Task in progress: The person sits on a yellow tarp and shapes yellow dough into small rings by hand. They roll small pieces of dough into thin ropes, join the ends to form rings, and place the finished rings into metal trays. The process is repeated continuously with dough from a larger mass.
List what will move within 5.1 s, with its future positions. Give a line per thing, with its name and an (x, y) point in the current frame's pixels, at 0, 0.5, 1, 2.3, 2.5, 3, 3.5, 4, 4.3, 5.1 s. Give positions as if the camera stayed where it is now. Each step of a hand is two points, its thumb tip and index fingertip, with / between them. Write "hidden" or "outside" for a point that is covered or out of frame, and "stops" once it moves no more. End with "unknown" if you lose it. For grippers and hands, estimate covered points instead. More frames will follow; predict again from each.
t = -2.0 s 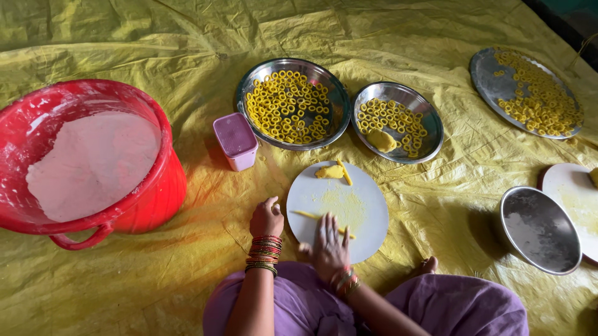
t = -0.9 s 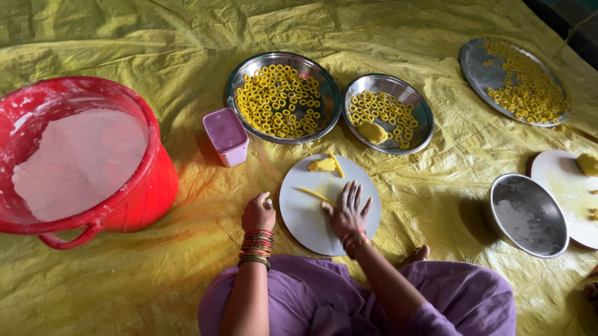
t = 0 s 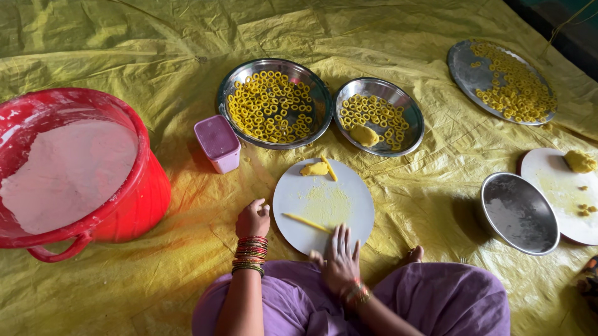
long yellow dough rope: (315, 225) (323, 204) (328, 206) stops
left hand: (266, 206)/(262, 200) (267, 206)/(262, 201) (268, 211)/(262, 205) (341, 254)/(340, 237) (342, 256)/(341, 240) (345, 262)/(342, 252) (358, 285)/(355, 276) (361, 283)/(351, 279) (379, 283)/(375, 273) (376, 294)/(363, 284)
right hand: (313, 248)/(339, 223) (329, 204)/(352, 183) (398, 241)/(404, 224) (383, 230)/(385, 223) (383, 232)/(384, 225) (382, 240)/(382, 231) (382, 244)/(380, 231) (385, 259)/(381, 240) (385, 261)/(379, 243) (379, 253)/(375, 239)

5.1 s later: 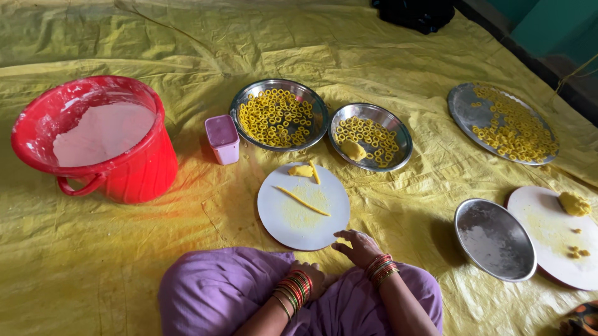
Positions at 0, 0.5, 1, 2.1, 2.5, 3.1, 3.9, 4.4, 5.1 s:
long yellow dough rope: (302, 203) (302, 203) (301, 204) (299, 204) (297, 204) (299, 203) (290, 218) (297, 205) (291, 214)
left hand: (328, 287)/(322, 279) (332, 281)/(313, 272) (288, 245)/(279, 229) (242, 187)/(238, 183) (245, 188)/(242, 184) (245, 188)/(244, 186) stops
right hand: (333, 246)/(335, 236) (327, 238)/(332, 224) (325, 218)/(325, 215) (264, 195)/(292, 176) (264, 196)/(292, 179) (270, 198)/(299, 182) (259, 227)/(289, 208) (263, 195)/(289, 176) (248, 217)/(274, 195)

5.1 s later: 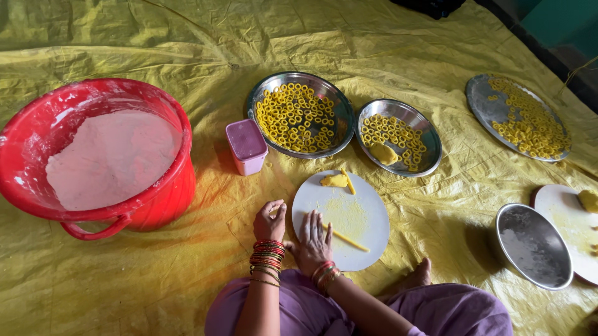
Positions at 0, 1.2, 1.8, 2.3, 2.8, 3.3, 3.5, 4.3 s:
long yellow dough rope: (336, 233) (342, 221) (335, 223) (336, 229) (340, 221) (344, 214) (337, 233) (338, 232)
right hand: (287, 236)/(311, 209) (295, 218)/(315, 188) (298, 234)/(323, 208) (303, 252)/(326, 223) (317, 232)/(343, 211) (330, 216)/(355, 200) (318, 256)/(340, 232) (324, 252)/(350, 230)

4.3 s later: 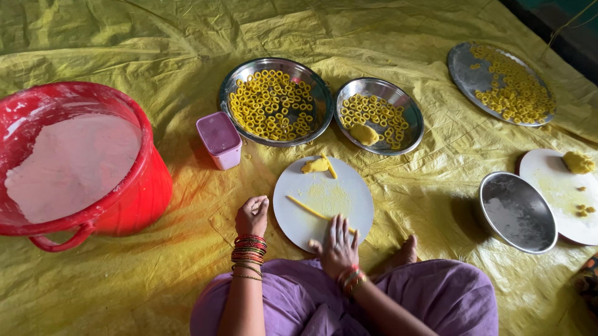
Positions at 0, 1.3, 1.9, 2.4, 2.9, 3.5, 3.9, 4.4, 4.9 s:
long yellow dough rope: (323, 217) (323, 221) (328, 195) (329, 201) (328, 211) (330, 210) (335, 199) (332, 203) (327, 207)
right hand: (310, 238)/(335, 215) (321, 251)/(350, 226) (351, 175)/(368, 162) (327, 217)/(352, 196) (329, 250)/(353, 220) (318, 235)/(341, 210) (326, 213)/(349, 193) (312, 214)/(337, 191) (305, 225)/(329, 202)

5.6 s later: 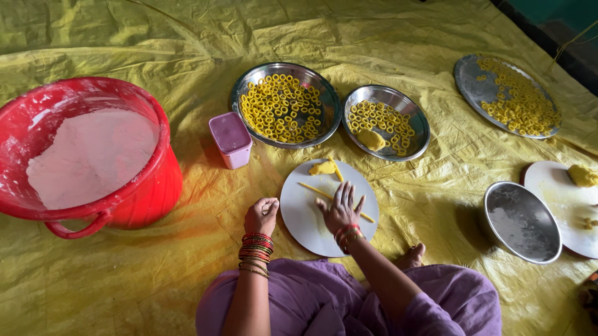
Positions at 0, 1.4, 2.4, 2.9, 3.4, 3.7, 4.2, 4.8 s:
long yellow dough rope: (335, 202) (327, 218) (335, 211) (338, 207) (340, 208) (341, 194) (345, 189) (336, 213)
right hand: (315, 200)/(340, 182) (281, 204)/(303, 178) (350, 182)/(368, 170) (334, 222)/(357, 200) (340, 238)/(362, 214) (355, 204)/(372, 188) (353, 219)/(372, 199) (325, 235)/(350, 208)

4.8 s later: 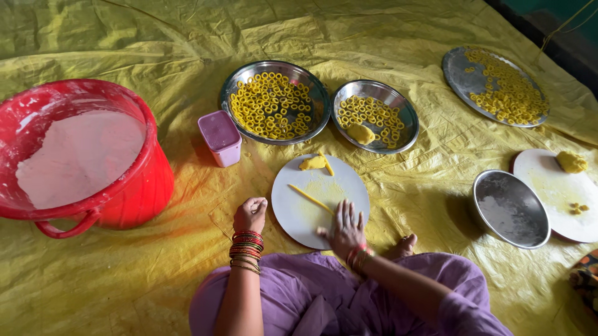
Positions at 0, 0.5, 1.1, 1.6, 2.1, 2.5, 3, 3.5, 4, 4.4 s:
left hand: (265, 199)/(263, 199) (264, 200)/(262, 200) (263, 207)/(261, 207) (294, 194)/(292, 187) (292, 183)/(293, 185) (306, 200)/(304, 199) (298, 203)/(299, 199) (298, 198)/(298, 192) (308, 197)/(305, 187) (312, 199)/(311, 183)
right hand: (317, 230)/(340, 202) (318, 220)/(342, 196) (370, 187)/(383, 178) (344, 192)/(351, 177) (347, 188)/(348, 179) (337, 190)/(335, 183) (316, 217)/(314, 197) (315, 211)/(314, 199) (317, 208)/(314, 201) (320, 204)/(315, 200)

